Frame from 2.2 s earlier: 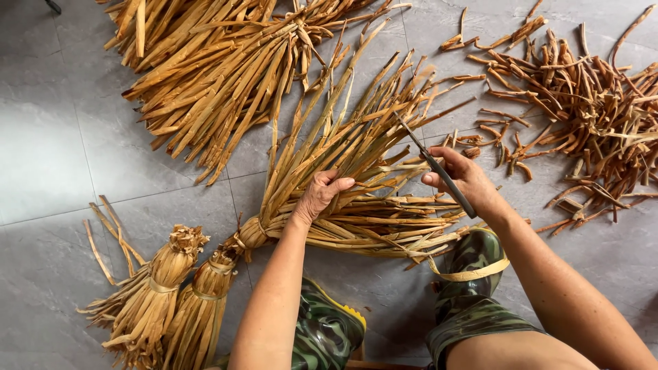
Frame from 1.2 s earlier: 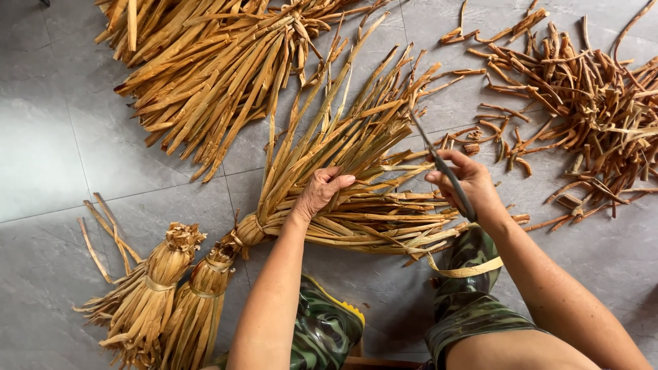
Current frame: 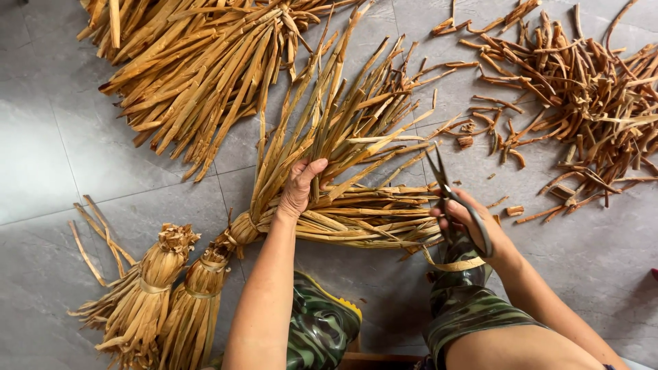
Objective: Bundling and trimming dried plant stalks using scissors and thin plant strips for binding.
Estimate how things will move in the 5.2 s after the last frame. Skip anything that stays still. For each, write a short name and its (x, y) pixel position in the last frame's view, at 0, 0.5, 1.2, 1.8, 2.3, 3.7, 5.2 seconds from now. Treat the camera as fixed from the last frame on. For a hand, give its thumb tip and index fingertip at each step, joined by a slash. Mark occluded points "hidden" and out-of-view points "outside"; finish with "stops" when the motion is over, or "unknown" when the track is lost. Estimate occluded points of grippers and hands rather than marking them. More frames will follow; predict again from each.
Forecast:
dark-handled scissors: (452, 197) (448, 176) (458, 160) (464, 154) (430, 166) (409, 195) (415, 188)
long fanned bundle of dried stalks tied at one end: (329, 173) (329, 174) (329, 175) (330, 176) (328, 172) (322, 185) (323, 187)
left hand: (322, 163)/(330, 164) (327, 168)/(335, 169) (328, 172)/(338, 167) (360, 187)/(361, 185) (356, 162)/(334, 143) (335, 160)/(345, 161) (332, 168)/(341, 169)
right hand: (450, 201)/(438, 192) (436, 183)/(432, 174) (444, 168)/(441, 165) (443, 160)/(442, 152) (421, 171)/(420, 159) (401, 215)/(406, 182) (405, 195)/(403, 184)

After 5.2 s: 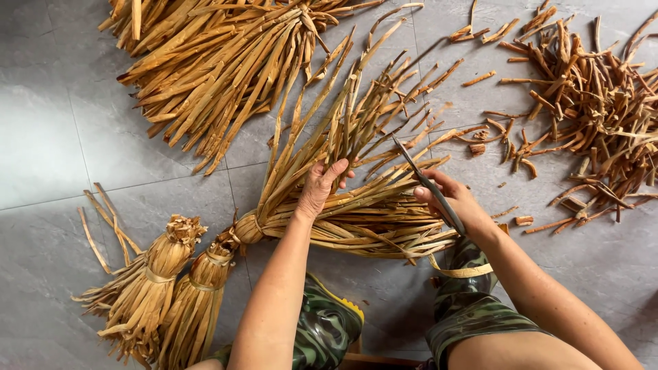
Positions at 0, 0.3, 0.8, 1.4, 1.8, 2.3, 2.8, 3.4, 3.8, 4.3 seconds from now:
dark-handled scissors: (428, 184) (448, 175) (434, 178) (462, 176) (441, 167) (454, 165) (453, 203) (465, 171) (430, 172) (519, 131)
left hand: (345, 161)/(353, 162) (347, 164)/(351, 168) (351, 169)/(352, 161) (355, 171)/(356, 161) (360, 176)/(358, 166) (365, 180)/(364, 169) (370, 184)/(366, 175) (367, 194)/(365, 183) (367, 201)/(374, 185) (372, 211)/(383, 173)
right hand: (417, 191)/(416, 179) (437, 185)/(437, 170) (423, 192)/(427, 168) (448, 187)/(451, 164) (429, 180)/(430, 155) (442, 180)/(441, 161) (439, 209)/(440, 190) (451, 181)/(451, 167) (417, 183)/(417, 171) (492, 133)/(493, 132)

